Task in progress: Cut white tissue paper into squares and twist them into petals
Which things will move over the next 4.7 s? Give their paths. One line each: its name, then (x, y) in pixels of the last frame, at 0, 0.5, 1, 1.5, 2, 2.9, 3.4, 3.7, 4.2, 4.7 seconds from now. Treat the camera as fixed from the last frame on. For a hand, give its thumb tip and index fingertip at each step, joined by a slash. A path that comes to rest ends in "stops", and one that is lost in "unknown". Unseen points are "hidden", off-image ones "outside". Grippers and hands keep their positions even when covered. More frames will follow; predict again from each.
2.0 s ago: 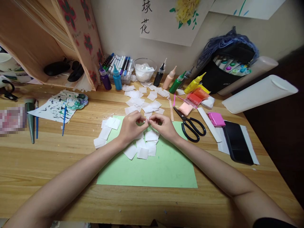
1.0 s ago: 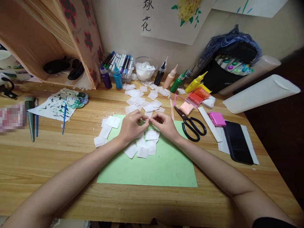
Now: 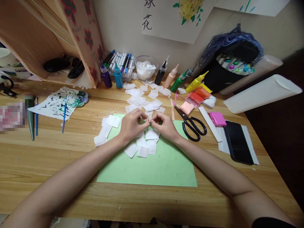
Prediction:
left hand: (147, 120)/(146, 121) (141, 113)/(140, 115) (133, 106)/(133, 104) (149, 119)/(150, 118) (149, 118)/(150, 118) (149, 119)/(149, 121) (150, 119)/(149, 120) (148, 119)/(147, 119) (149, 119)/(149, 120) (149, 120)/(150, 120)
right hand: (150, 120)/(153, 123) (155, 118)/(157, 120) (156, 115)/(158, 118) (152, 117)/(151, 120) (151, 118)/(151, 120) (150, 119)/(150, 120) (151, 119)/(152, 121) stops

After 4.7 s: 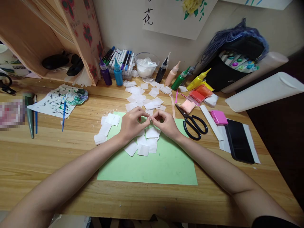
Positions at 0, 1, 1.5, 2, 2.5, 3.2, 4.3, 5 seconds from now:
white tissue paper square: (151, 118) (157, 111) (157, 108) hidden hidden hidden hidden hidden
white tissue paper square: (141, 133) (141, 133) (141, 133) (141, 122) (148, 112) (149, 113) (144, 118) (151, 115)
left hand: (150, 118)/(150, 118) (138, 108)/(138, 110) (131, 106)/(130, 100) (140, 107)/(143, 114) (147, 110)/(146, 118) (145, 109)/(144, 112) (143, 111)/(140, 118) (148, 112)/(148, 106)
right hand: (150, 118)/(153, 121) (161, 111)/(163, 113) (147, 126)/(148, 121) (148, 121)/(148, 124) (153, 113)/(155, 113) (154, 113)/(154, 117) (159, 109)/(160, 112) (154, 112)/(154, 118)

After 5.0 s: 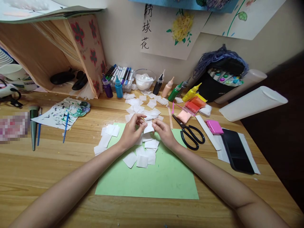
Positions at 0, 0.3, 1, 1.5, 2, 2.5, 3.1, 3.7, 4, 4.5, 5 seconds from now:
left hand: (147, 124)/(146, 118) (146, 123)/(145, 119) (148, 125)/(145, 126) (147, 126)/(144, 128) (147, 126)/(144, 128) (146, 126)/(143, 129) (146, 126)/(144, 129) (149, 127)/(147, 128) (144, 122)/(143, 126) (138, 118)/(137, 113) (148, 127)/(146, 129)
right hand: (152, 123)/(152, 129) (150, 125)/(151, 130) (151, 124)/(150, 131) (150, 127)/(147, 130) (149, 127)/(146, 130) (148, 127)/(145, 129) (149, 127)/(147, 129) (150, 127)/(148, 129) (150, 128)/(151, 131) (151, 126)/(151, 129) (149, 127)/(148, 129)

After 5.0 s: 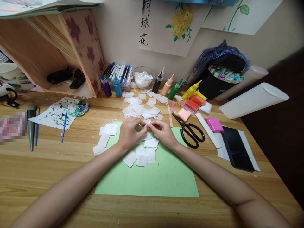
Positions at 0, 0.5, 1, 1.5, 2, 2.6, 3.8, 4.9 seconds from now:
left hand: (147, 125)/(145, 127) (147, 125)/(145, 128) (147, 125)/(145, 128) (147, 125)/(145, 128) (147, 125)/(146, 128) (144, 123)/(143, 127) (148, 127)/(153, 120) (146, 125)/(146, 126)
right hand: (149, 126)/(147, 128) (148, 127)/(148, 128) (148, 127)/(148, 128) (148, 127)/(148, 128) (148, 126)/(149, 128) (149, 125)/(151, 130) (153, 121)/(155, 132) (149, 125)/(146, 129)

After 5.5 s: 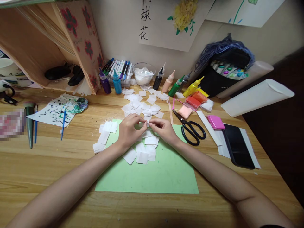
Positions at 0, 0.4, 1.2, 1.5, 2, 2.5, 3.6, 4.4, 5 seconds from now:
white tissue paper square: (148, 124) (149, 122) (149, 119) (148, 114) hidden hidden hidden hidden hidden
white tissue paper square: (147, 133) (147, 133) (147, 133) (147, 133) (146, 133) (148, 123) stops
left hand: (147, 123)/(147, 123) (149, 125)/(150, 121) (136, 113)/(137, 116) (133, 114)/(131, 106) (132, 115)/(134, 111) (146, 120)/(144, 123) (148, 124)/(146, 126) stops
right hand: (149, 124)/(146, 125) (150, 123)/(149, 124) (153, 120)/(153, 122) (154, 118)/(154, 108) (146, 131)/(148, 130) (150, 121)/(151, 126) (150, 120)/(149, 129) (150, 122)/(149, 129) (148, 125)/(147, 128)

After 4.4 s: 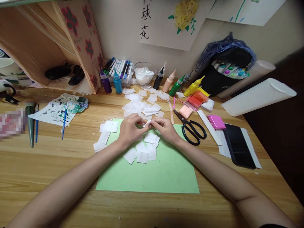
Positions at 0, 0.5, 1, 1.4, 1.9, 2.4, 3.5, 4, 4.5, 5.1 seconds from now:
left hand: (150, 124)/(146, 126) (148, 123)/(146, 126) (149, 123)/(149, 122) (148, 122)/(148, 125) (148, 123)/(149, 125) (146, 121)/(146, 125) (139, 113)/(137, 115) (150, 124)/(152, 122) (149, 122)/(147, 117) (147, 120)/(145, 117)
right hand: (150, 121)/(149, 128) (148, 124)/(148, 127) (149, 122)/(149, 125) (149, 123)/(148, 125) (150, 123)/(149, 125) (151, 123)/(152, 125) (153, 126)/(156, 127) (153, 119)/(152, 127) (151, 121)/(149, 129) (151, 120)/(152, 129)

